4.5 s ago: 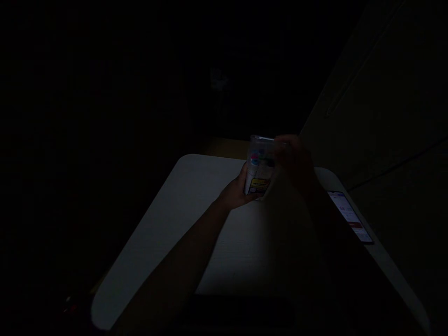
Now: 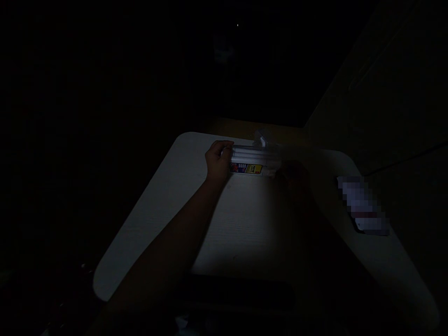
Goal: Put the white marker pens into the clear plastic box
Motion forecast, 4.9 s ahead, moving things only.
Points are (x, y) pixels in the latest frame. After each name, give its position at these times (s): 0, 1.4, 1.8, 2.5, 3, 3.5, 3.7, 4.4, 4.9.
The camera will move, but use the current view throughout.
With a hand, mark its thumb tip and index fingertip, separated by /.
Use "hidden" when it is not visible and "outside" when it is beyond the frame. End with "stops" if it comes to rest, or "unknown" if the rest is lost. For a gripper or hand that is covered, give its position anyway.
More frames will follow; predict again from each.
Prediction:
white marker pen: (259, 169) (273, 167) (283, 168) (312, 169) (315, 172) stops
white marker pen with pink end: hidden hidden hidden hidden hidden hidden (257, 159) (265, 160) (267, 159)
right hand: (283, 166)/(283, 166) (295, 167)/(291, 164) (286, 170)/(284, 163) (307, 169)/(307, 165) (281, 169)/(277, 158) (281, 166)/(279, 160) (281, 166)/(278, 158) (294, 162)/(289, 160) (296, 164)/(291, 160)

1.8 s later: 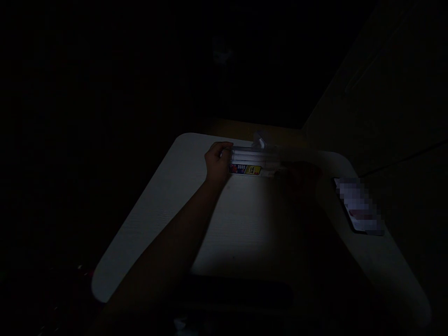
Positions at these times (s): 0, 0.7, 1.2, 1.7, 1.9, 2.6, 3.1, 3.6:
white marker pen: (281, 169) (310, 171) (313, 173) stops
white marker pen with pink end: hidden hidden hidden hidden (256, 160) (264, 161) (266, 161) (271, 162)
right hand: (285, 171)/(283, 164) (305, 170)/(305, 167) (280, 170)/(276, 160) (280, 167)/(277, 161) (280, 168)/(277, 159) (293, 163)/(288, 161) (294, 165)/(289, 161) (283, 169)/(278, 160)

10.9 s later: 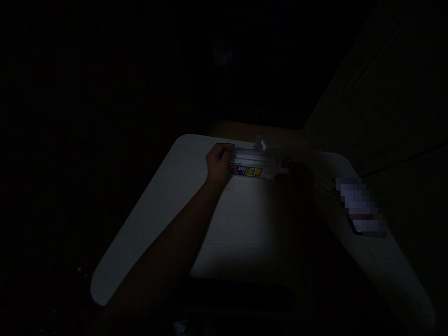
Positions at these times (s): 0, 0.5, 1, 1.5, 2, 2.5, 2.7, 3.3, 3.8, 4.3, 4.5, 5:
white marker pen with green end: (262, 169) (263, 169) (265, 169) (266, 168) (278, 167) (297, 175) (299, 176) (304, 178) (310, 181) stops
right hand: (291, 168)/(284, 165) (289, 170)/(283, 166) (291, 170)/(285, 167) (284, 170)/(283, 172) (277, 172)/(279, 171) (284, 171)/(287, 163) (283, 174)/(285, 169) (293, 177)/(291, 168) (279, 176)/(275, 166) (277, 176)/(272, 170) (278, 176)/(272, 170) (279, 176)/(275, 172)

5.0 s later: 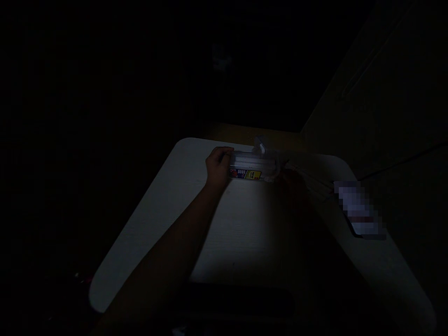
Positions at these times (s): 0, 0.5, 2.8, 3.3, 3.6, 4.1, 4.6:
white marker pen: (258, 170) (260, 170) hidden (307, 191) hidden hidden hidden

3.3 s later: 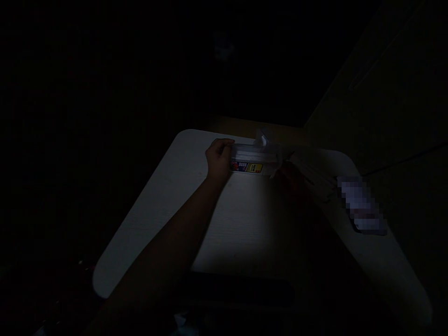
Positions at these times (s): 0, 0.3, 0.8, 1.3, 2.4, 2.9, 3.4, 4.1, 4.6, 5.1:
white marker pen: hidden hidden (258, 165) (264, 168) hidden (263, 168) (267, 168) (303, 184) hidden hidden
right hand: (277, 173)/(271, 167) (281, 172)/(277, 168) (280, 172)/(278, 168) (288, 171)/(283, 169) unknown

